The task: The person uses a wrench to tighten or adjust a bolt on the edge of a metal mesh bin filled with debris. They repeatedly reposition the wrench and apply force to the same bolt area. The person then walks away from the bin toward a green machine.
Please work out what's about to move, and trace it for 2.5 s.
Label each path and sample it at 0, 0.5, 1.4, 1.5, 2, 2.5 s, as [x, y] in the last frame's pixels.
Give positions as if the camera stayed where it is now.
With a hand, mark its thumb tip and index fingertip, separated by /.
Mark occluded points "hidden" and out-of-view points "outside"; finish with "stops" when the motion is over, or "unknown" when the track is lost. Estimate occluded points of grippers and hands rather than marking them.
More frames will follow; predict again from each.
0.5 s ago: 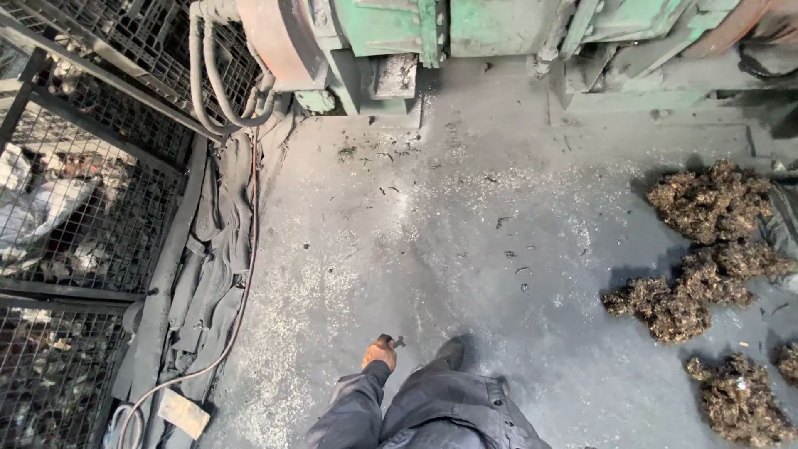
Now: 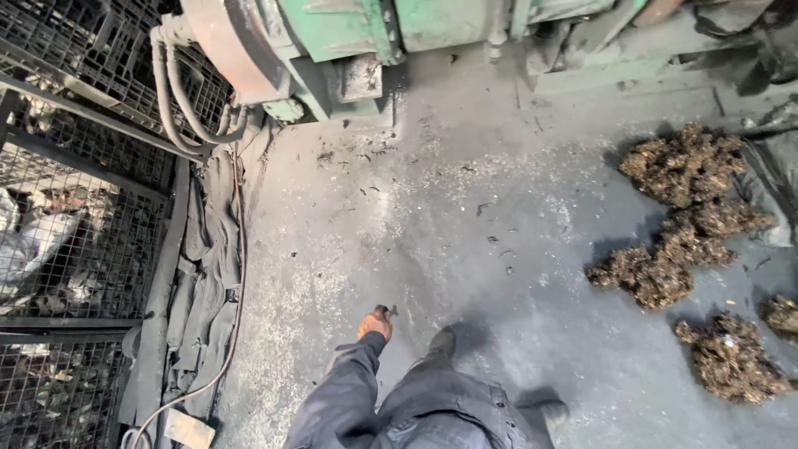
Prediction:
metal wrench: [389, 312] [478, 344] outside outside [601, 439] [679, 446]
left hand: [389, 313]/[387, 311] [474, 342]/[469, 338] [774, 345]/[752, 334] outside/[776, 343] [609, 448]/[595, 441] outside/[661, 447]

